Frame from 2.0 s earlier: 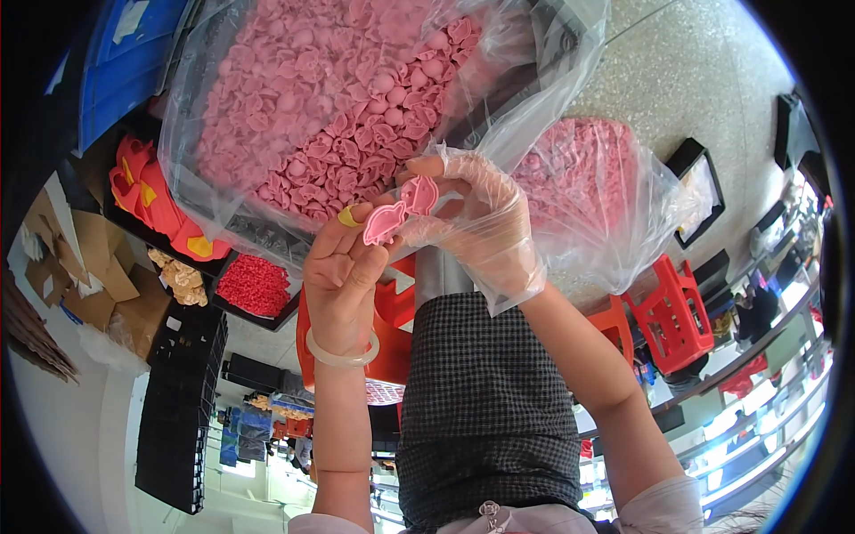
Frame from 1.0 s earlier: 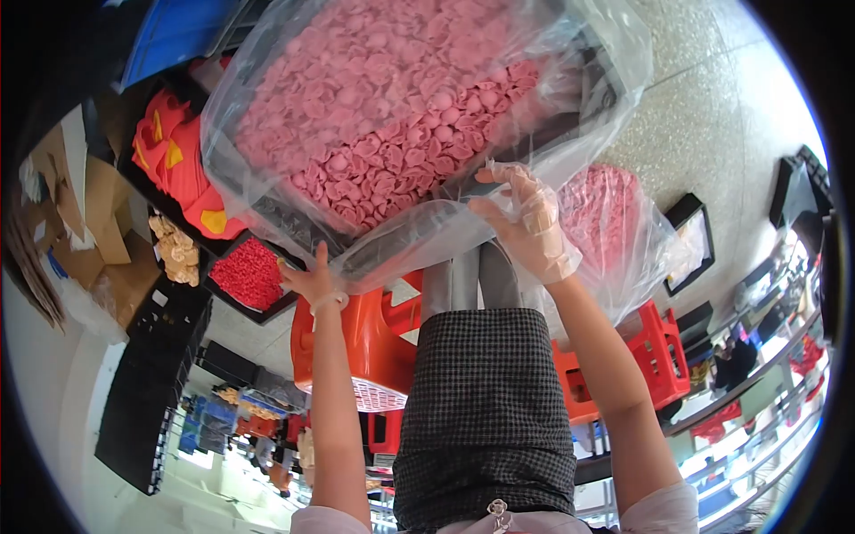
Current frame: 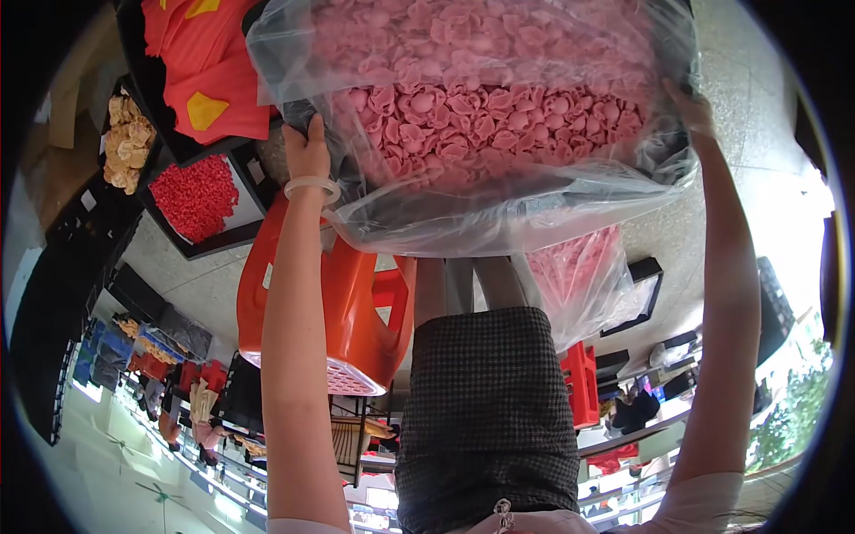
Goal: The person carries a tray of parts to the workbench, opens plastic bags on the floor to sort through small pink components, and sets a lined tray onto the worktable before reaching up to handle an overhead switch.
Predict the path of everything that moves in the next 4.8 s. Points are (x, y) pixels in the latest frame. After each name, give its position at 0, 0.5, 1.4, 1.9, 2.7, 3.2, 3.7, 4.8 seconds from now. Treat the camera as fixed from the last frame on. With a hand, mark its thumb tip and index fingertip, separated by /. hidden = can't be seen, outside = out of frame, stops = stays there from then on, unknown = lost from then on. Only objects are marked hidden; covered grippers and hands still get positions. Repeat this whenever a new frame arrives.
black tray lined with a bag of pink parts: (481, 100) (531, 138) (585, 217) (705, 181) (674, 165) (680, 163) (683, 152) (683, 152)
black tray with a white label: hidden hidden (452, 17) (452, 17) (452, 17) (452, 17) (429, 78) (388, 91)
clear plastic bag of pink parts: hidden hidden (405, 27) (405, 27) (405, 27) (405, 27) (405, 27) (310, 145)
left hand: (317, 113)/(299, 113) (339, 139)/(320, 123) (452, 140)/(447, 131) (684, 55)/(681, 58) (712, 90)/(702, 82) (699, 92)/(676, 55) (486, 172)/(448, 138) (269, 275)/(265, 261)
right hand: (663, 81)/(668, 85) (694, 211)/(693, 207) (654, 308)/(651, 302) (751, 295)/(744, 291) (736, 245)/(729, 237) (708, 219)/(718, 217) (626, 245)/(640, 234) (283, 209)/(290, 195)

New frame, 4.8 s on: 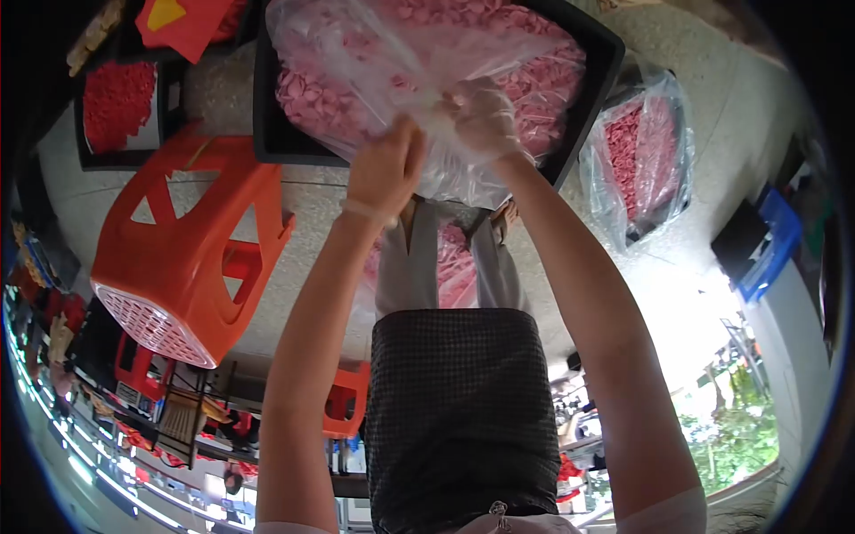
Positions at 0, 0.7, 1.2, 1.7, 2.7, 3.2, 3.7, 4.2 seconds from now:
clear plastic bag of pink parts: (427, 80) (396, 69) (377, 90) (376, 94) (341, 78) (371, 64) stops
small pink shell-shaped part: hidden hidden hidden hidden hidden (330, 37) (337, 61) hidden
left hand: (422, 156)/(422, 141) (378, 80)/(389, 101) (304, 239)/(300, 235) (217, 89)/(183, 62) (259, 142)/(242, 119) (288, 75)/(284, 54) (323, 90)/(327, 75) (287, 124)/(252, 107)
right hand: (444, 104)/(448, 97) (487, 133)/(463, 136) (437, 1)/outside outside (302, 39)/(293, 20) (328, 48)/(327, 29) (346, 78)/(326, 38) (345, 112)/(327, 52)

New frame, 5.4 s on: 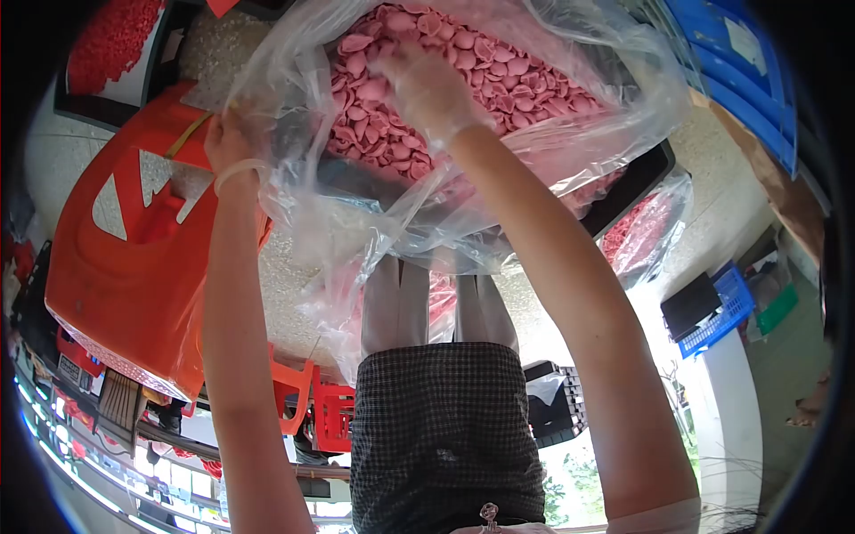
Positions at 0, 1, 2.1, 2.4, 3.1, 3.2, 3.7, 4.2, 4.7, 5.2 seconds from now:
black tray with a white label: (468, 113) (468, 113) (468, 113) (468, 113) (468, 113) (468, 113) (422, 101) (375, 199) (378, 202) (404, 238)
clear plastic bag of pink parts: (454, 113) (455, 107) (455, 107) (455, 107) (477, 111) (485, 106) (468, 103) (475, 220) (417, 194) (438, 200)
small pink shell-shaped part: hidden (523, 317) (455, 431) (451, 410) hidden hidden hidden hidden hidden hidden
left hand: (231, 105)/(241, 97) (451, 329)/(458, 297) (427, 429)/(411, 389) (421, 408)/(407, 370) (250, 135)/(238, 120) (299, 156)/(288, 143) (225, 186)/(213, 172) (233, 372)/(214, 353) (239, 342)/(224, 331) (291, 350)/(275, 342)
right hand: (382, 93)/(384, 70) (500, 344)/(516, 294) (435, 461)/(437, 426) (426, 436)/(432, 395) (413, 279)/(424, 251) (388, 263)/(396, 239) (242, 190)/(258, 158) (190, 311)/(211, 299) (205, 292)/(218, 283) (242, 327)/(264, 311)

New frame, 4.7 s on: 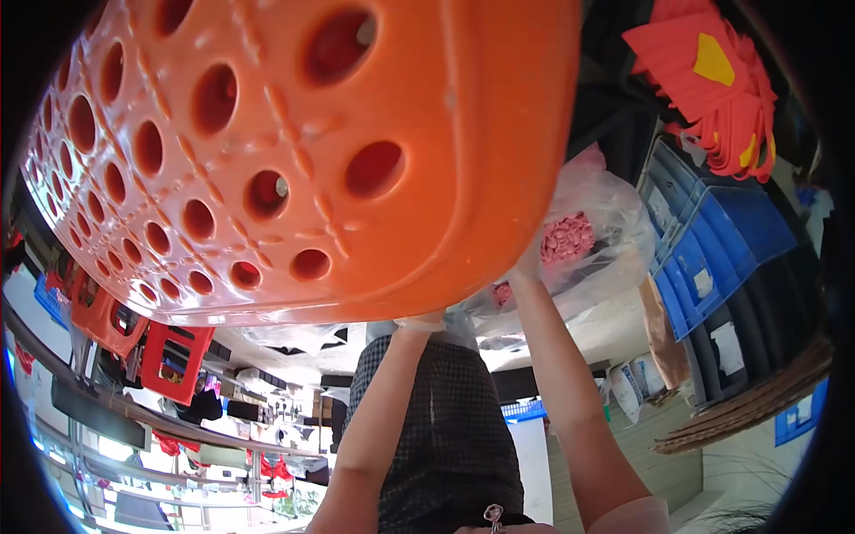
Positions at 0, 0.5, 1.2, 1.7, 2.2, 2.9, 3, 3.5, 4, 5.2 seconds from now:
black tray with a white label: (554, 227) (503, 249) (472, 311) (462, 320) (440, 316) (464, 314) stops
clear plastic bag of pink parts: (568, 240) (540, 240) (508, 287) (499, 304) (478, 316) (503, 319) stops
left hand: (449, 263)/(441, 236) (390, 288)/(373, 268) (386, 393)/(373, 386) (408, 394)/(397, 381) (398, 369)/(397, 356) (412, 367)/(423, 358) (412, 366)/(423, 357) stops
right hand: (496, 185)/(488, 184) (405, 234)/(430, 233) (379, 377)/(403, 347) (394, 374)/(408, 356) (393, 350)/(400, 343) (420, 351)/(425, 341) (419, 351)/(425, 340) (421, 350)/(428, 339) (417, 349)/(421, 340) (416, 347)/(420, 337)

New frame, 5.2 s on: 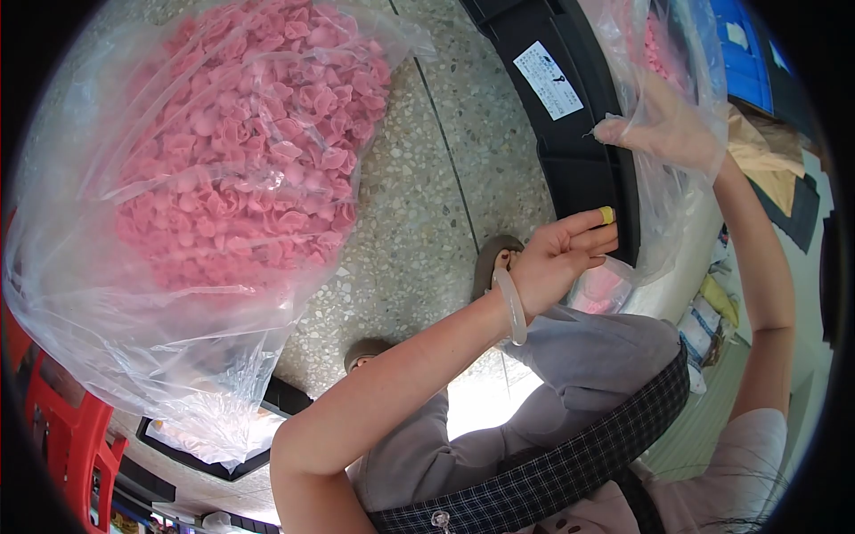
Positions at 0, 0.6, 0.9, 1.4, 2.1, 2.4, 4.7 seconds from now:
black tray with a white label: (594, 93) (591, 89) (589, 90) (588, 90) (579, 55) (642, 47) hidden
clear plastic bag of pink parts: (661, 73) (661, 68) (657, 67) (650, 61) (635, 55) (683, 52) hidden
left hand: (590, 262)/(606, 209) (584, 259)/(599, 209) (579, 263)/(594, 214) (557, 269)/(573, 219) (637, 202)/(605, 185) (685, 185)/(636, 175) unknown
right hand: (605, 134)/(596, 66) (599, 137)/(588, 67) (593, 136)/(591, 79) (575, 145)/(572, 94) (613, 122)/(604, 84) (712, 148)/(689, 99) unknown

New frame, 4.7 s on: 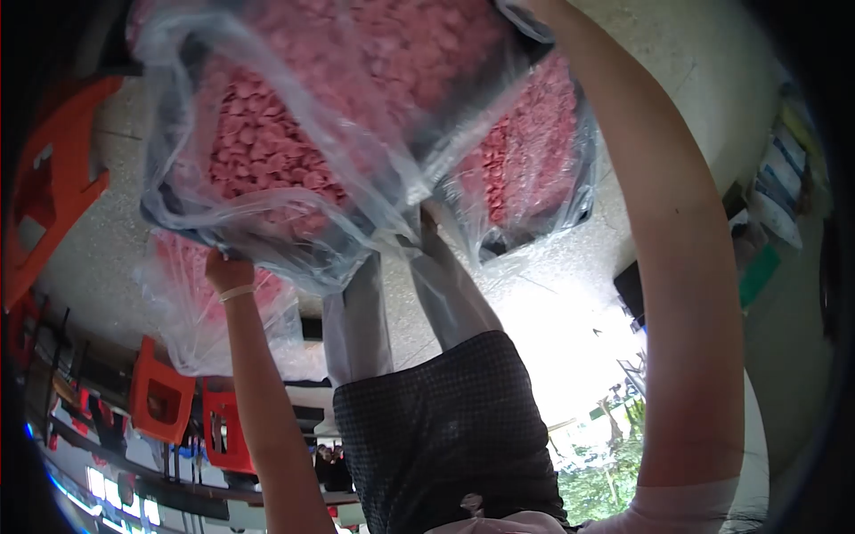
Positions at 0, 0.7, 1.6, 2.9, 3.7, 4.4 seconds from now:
black tray with a white label: hidden (543, 161) (583, 132) stops
clear plastic bag of pink parts: hidden (575, 180) (137, 1) stops
clear plastic bag of pink parts: (251, 31) (251, 31) (251, 31) (216, 10) (222, 15) (215, 17)

